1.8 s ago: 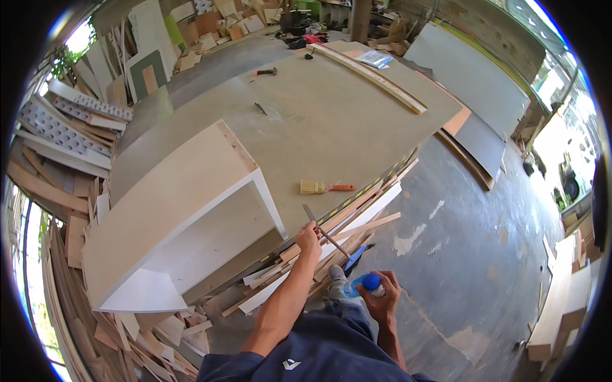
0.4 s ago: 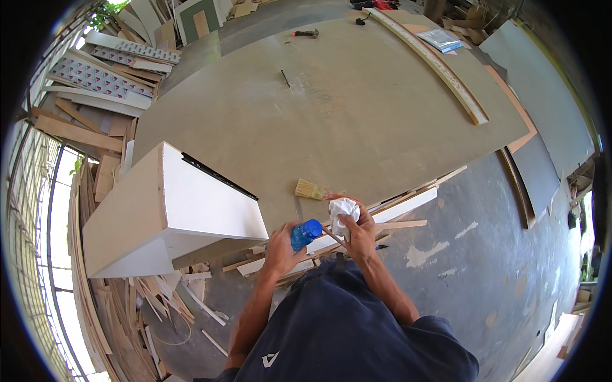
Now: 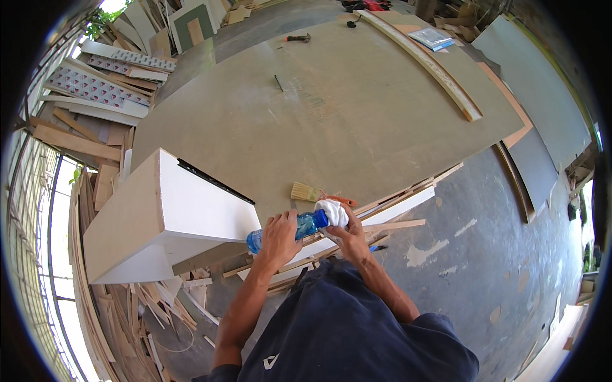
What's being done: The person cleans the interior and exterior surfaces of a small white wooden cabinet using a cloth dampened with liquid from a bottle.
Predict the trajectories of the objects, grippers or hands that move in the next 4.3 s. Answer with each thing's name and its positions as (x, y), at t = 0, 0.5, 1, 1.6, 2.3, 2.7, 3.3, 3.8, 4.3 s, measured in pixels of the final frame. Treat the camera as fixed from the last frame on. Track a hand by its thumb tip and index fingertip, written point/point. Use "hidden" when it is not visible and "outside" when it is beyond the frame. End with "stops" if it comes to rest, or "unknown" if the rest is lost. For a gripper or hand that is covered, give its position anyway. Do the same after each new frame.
blue plastic bottle: (287, 230) (288, 222) (286, 221) (288, 222) (285, 218) (304, 163) (304, 148) stops
white cloth: (332, 213) (342, 212) (343, 210) (339, 205) (338, 201) (341, 159) (368, 210) (266, 199) (236, 206)
small white wooden cabinet: (167, 220) (167, 220) (167, 220) (167, 220) (167, 220) (167, 220) (167, 220) (167, 220) (169, 203)
left hand: (299, 239)/(296, 217) (296, 227)/(299, 213) (295, 224)/(297, 212) (299, 224)/(301, 212) (298, 220)/(297, 207) (314, 176)/(304, 157) (312, 156)/(295, 142) (147, 253)/(112, 221) (109, 207)/(105, 183)
right hand: (327, 229)/(328, 202) (340, 223)/(339, 200) (343, 220)/(342, 197) (340, 218)/(338, 194) (340, 212)/(338, 192) (342, 166)/(341, 151) (370, 213)/(372, 199) (265, 216)/(267, 190) (232, 214)/(234, 196)

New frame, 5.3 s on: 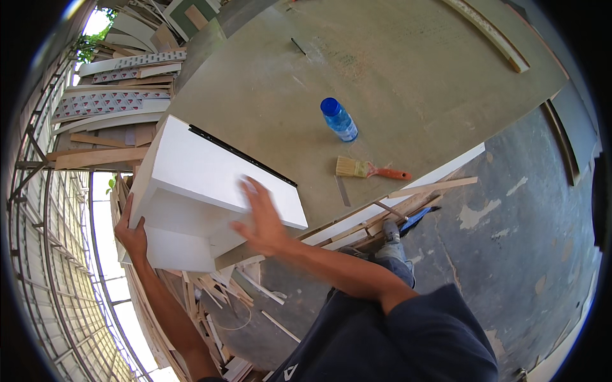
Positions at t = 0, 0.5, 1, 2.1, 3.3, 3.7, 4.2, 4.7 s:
white cloth: (246, 193) (215, 188) (206, 193) (280, 206) (170, 165) (187, 158) (187, 119) (229, 142)
small white wooden cabinet: (203, 196) (202, 196) (203, 196) (204, 196) (192, 200) (195, 200) (201, 185) (201, 183)
left hand: (139, 220)/(129, 193) (137, 215)/(129, 189) (136, 213)/(128, 189) (136, 214)/(129, 188) (151, 222)/(138, 198) (149, 211)/(138, 188) (154, 183)/(145, 165) (155, 176)/(146, 159)
right hand: (237, 225)/(247, 183) (219, 212)/(213, 172) (221, 214)/(209, 177) (274, 221)/(278, 197) (173, 197)/(167, 151) (209, 194)/(184, 177) (213, 169)/(193, 148) (244, 174)/(221, 157)

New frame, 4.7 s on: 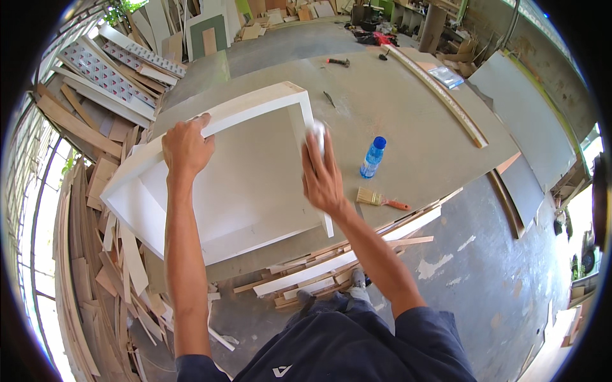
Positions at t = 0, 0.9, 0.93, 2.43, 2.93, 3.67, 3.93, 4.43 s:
white cloth: (318, 135) (320, 124) (316, 112) (323, 126) (315, 119) (334, 234) (352, 218) (337, 203)
left hand: (208, 135)/(206, 114) (210, 136)/(209, 115) (209, 135)/(208, 115) (209, 134)/(209, 116) (208, 135)/(209, 115) (204, 129)/(205, 111) (208, 124)/(208, 109) (210, 121)/(209, 110)
right hand: (311, 168)/(307, 143) (316, 157)/(306, 129) (315, 148)/(303, 118) (324, 150)/(308, 117) (316, 142)/(308, 121) (334, 230)/(334, 226) (356, 211)/(357, 206) (338, 194)/(335, 190)

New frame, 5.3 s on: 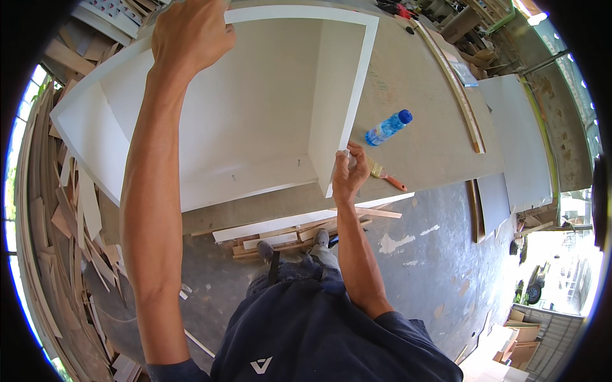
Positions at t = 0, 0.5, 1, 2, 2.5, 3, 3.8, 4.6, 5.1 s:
white cloth: (347, 159) (344, 160) (371, 128) (345, 102) (351, 90) (330, 177) (327, 101) (313, 188) (312, 137)
small white wooden cabinet: (229, 110) (229, 110) (225, 108) (225, 102) (226, 101) (222, 109) (226, 107) (219, 111) (214, 110)
left hand: (222, 28)/(222, 16) (221, 29)/(220, 23) (219, 27)/(229, 11) (213, 23)/(219, 10) (212, 26)/(220, 10) (209, 28)/(216, 10) (183, 40)/(197, 16) (140, 61)/(165, 24) (141, 59)/(162, 25)
right hand: (341, 154)/(344, 151) (336, 151)/(346, 148) (383, 133)/(381, 115) (336, 120)/(343, 111) (341, 108)/(348, 99) (322, 183)/(328, 176) (323, 125)/(333, 108) (309, 193)/(316, 174) (307, 154)/(324, 130)

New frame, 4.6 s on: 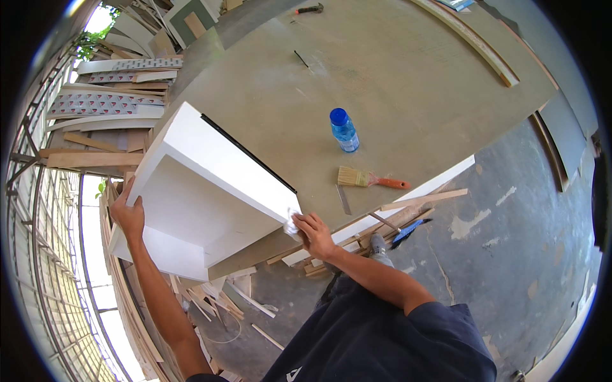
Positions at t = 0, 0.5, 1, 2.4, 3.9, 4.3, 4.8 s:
white cloth: (292, 223) (248, 196) (314, 218) (216, 124) hidden (273, 120) (314, 168)
small white wooden cabinet: (199, 196) (197, 196) (195, 196) (193, 209) (185, 215) (185, 217) (182, 219)
left hand: (135, 199)/(131, 176) (135, 196)/(131, 175) (135, 191)/(131, 171) (157, 156)/(156, 153) (156, 160)/(159, 161) (157, 164)/(160, 167) (162, 172)/(165, 176)
right hand: (294, 227)/(286, 212) (258, 206)/(250, 188) (316, 221)/(314, 212) (240, 151)/(225, 152) (239, 102)/(234, 90) (281, 144)/(276, 130) (321, 184)/(321, 176)

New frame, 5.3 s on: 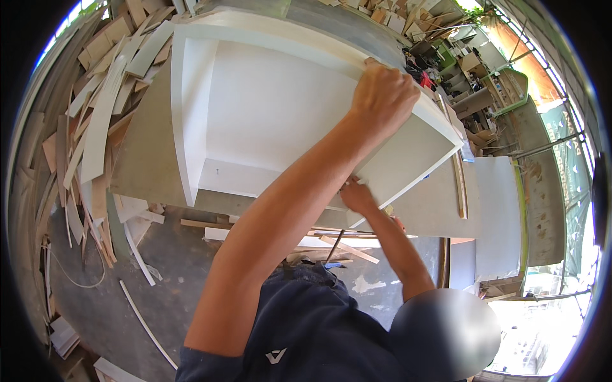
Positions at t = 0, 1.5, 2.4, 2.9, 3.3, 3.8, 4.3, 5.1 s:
white cloth: (354, 180) (405, 163) (374, 192) (358, 209) (441, 132) (440, 136) (396, 165) (433, 129)
small white wooden cabinet: (295, 122) (291, 122) (304, 120) (307, 123) (314, 125) (322, 114) (331, 121) (334, 115)
left hand: (389, 98)/(387, 105) (390, 81)/(386, 86) (374, 82)/(374, 86) (371, 85)/(367, 88) (359, 80)/(359, 83) (350, 73)/(355, 65) (345, 71)/(350, 63) (330, 78)/(352, 59)
right hand: (345, 193)/(346, 191) (407, 179)/(399, 167) (384, 207)/(378, 193) (365, 220)/(361, 208) (416, 160)/(416, 147) (423, 149)/(436, 143) (387, 166)/(396, 167) (429, 132)/(430, 141)

